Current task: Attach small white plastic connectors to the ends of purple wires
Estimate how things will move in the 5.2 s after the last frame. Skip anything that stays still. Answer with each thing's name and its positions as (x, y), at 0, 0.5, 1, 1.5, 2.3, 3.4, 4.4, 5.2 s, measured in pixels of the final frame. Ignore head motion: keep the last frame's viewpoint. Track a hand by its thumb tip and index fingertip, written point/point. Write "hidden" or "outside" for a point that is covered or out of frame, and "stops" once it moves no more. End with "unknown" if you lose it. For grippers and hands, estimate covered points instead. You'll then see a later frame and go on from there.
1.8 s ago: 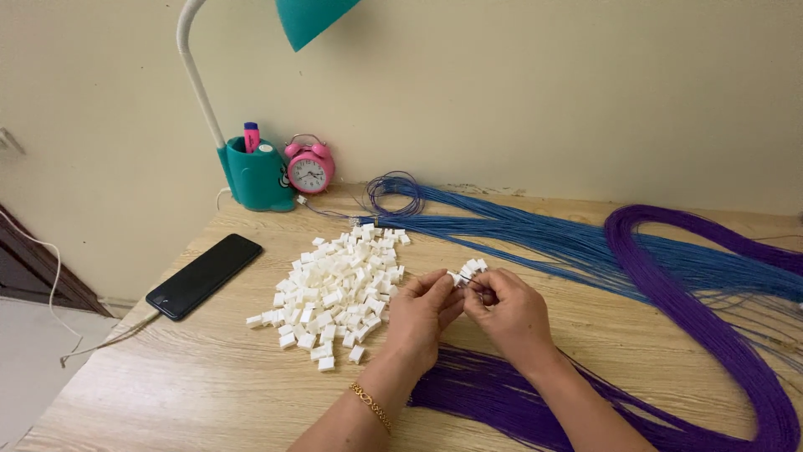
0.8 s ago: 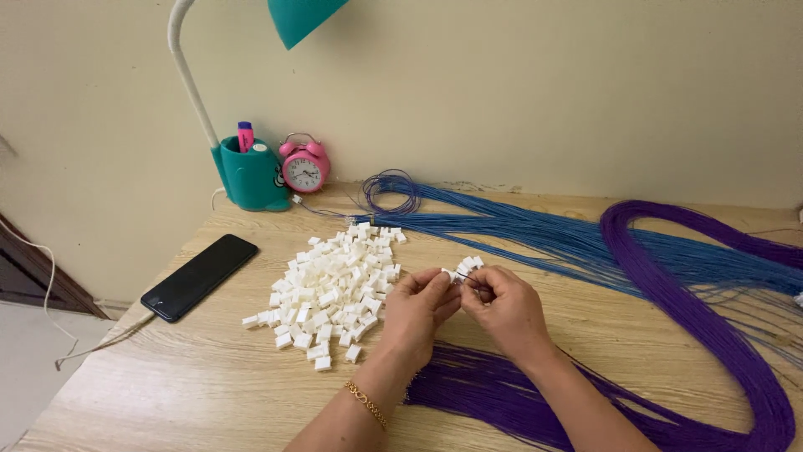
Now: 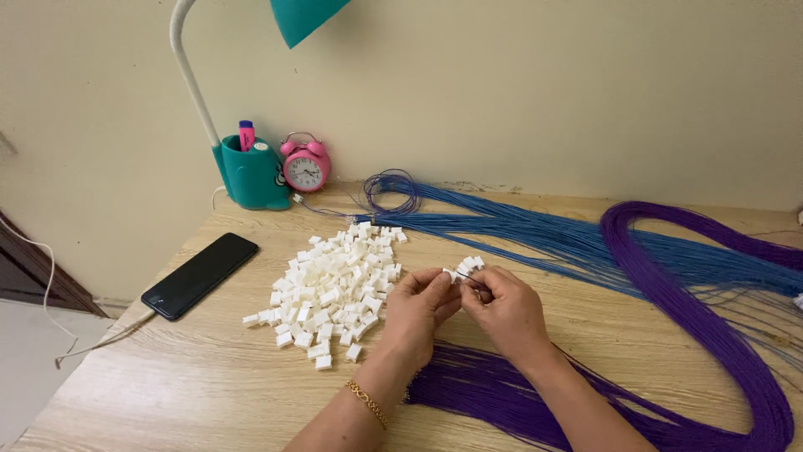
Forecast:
small white plastic connector: (449, 274) (442, 287) (434, 300) (434, 299) hidden hidden hidden hidden
left hand: (450, 274)/(445, 276) (435, 277)/(433, 270) (408, 285)/(403, 263) (405, 285)/(408, 287) (439, 290)/(436, 259) (438, 286)/(441, 267) (444, 289)/(445, 271) (389, 279)/(395, 268)
right hand: (462, 288)/(468, 287) (466, 283)/(465, 280) (465, 281)/(459, 272) (455, 293)/(455, 291) (469, 277)/(465, 275) (467, 293)/(470, 286) (466, 293)/(468, 293) (480, 289)/(476, 271)

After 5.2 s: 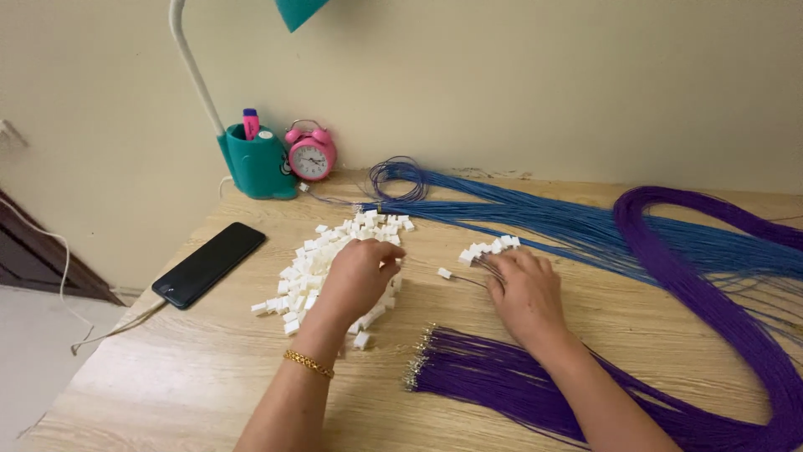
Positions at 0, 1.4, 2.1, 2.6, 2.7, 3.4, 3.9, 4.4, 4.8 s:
left hand: (397, 268)/(402, 258) (424, 288)/(423, 274) (454, 272)/(456, 271) (455, 273)/(457, 267) (457, 274)/(459, 268) (456, 274)/(459, 267) (450, 279)/(441, 255) (457, 277)/(449, 256) (457, 274)/(448, 256)
right hand: (489, 279)/(484, 260) (474, 289)/(471, 293) (473, 283)/(471, 285) (474, 280)/(477, 276) stops

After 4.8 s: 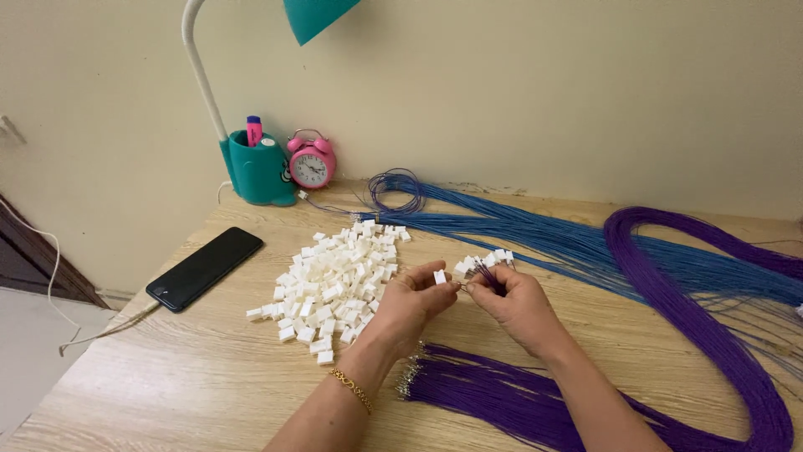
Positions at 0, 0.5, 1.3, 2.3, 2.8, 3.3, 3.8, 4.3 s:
left hand: (454, 283)/(446, 265) (440, 272)/(440, 265) (449, 274)/(444, 275) (452, 277)/(447, 280) (455, 280)/(448, 281) (392, 265)/(397, 253) (390, 318)/(391, 312) (380, 318)/(383, 306)

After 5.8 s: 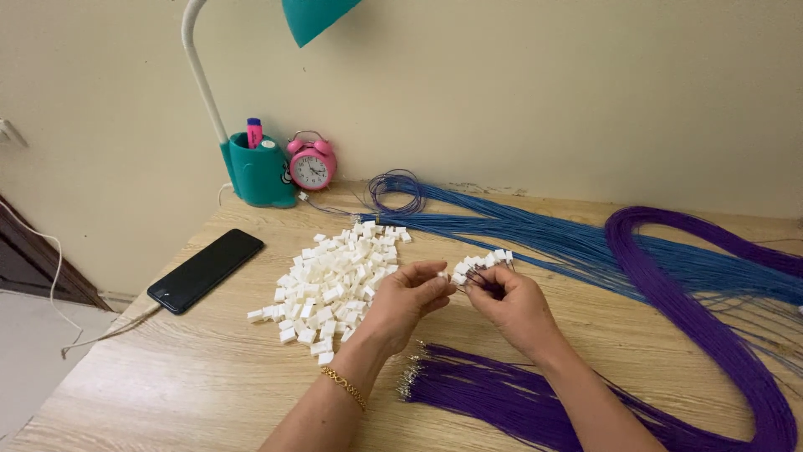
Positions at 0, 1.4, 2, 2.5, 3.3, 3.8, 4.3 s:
left hand: (445, 281)/(443, 266) (447, 269)/(438, 284) (450, 270)/(443, 286) (454, 272)/(448, 288) (388, 301)/(391, 283) (395, 283)/(395, 285) (404, 286)/(402, 285)

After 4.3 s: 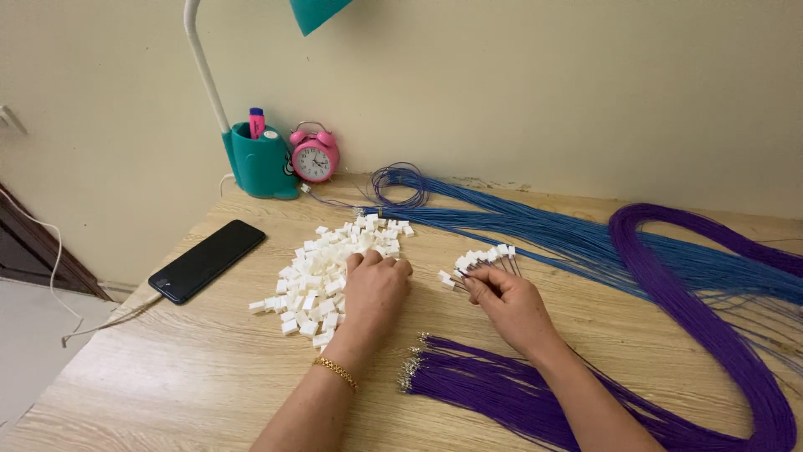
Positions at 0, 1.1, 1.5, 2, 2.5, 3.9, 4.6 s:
left hand: (407, 280)/(404, 279) (458, 273)/(453, 279) (460, 277)/(457, 276) (445, 271)/(453, 269) (452, 275)/(455, 272) (437, 259)/(452, 268) (434, 254)/(451, 278)

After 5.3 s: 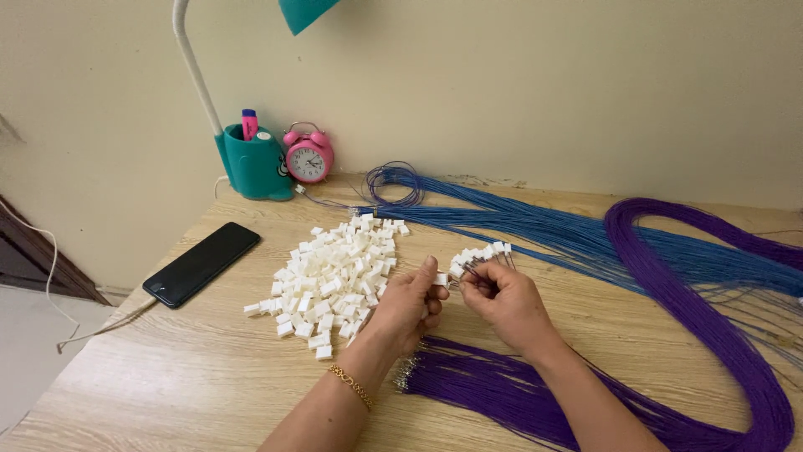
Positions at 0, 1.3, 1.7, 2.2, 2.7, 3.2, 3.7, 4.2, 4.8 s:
small white plastic connector: hidden hidden hidden hidden (425, 295) (433, 275) (439, 274) (438, 275) (448, 274)
left hand: (433, 255)/(445, 280) (441, 261)/(446, 284) (444, 255)/(447, 248) (450, 263)/(453, 271) (440, 269)/(440, 260) (432, 273)/(423, 247) (432, 259)/(434, 260) (431, 260)/(434, 264) (443, 271)/(442, 264)
right hand: (458, 290)/(462, 285) (463, 277)/(458, 279) (468, 274)/(464, 270) (469, 279)/(465, 274) (468, 276)/(468, 271) (465, 268)/(463, 268) (464, 282)/(464, 283) (464, 290)/(467, 290) (469, 289)/(473, 290)

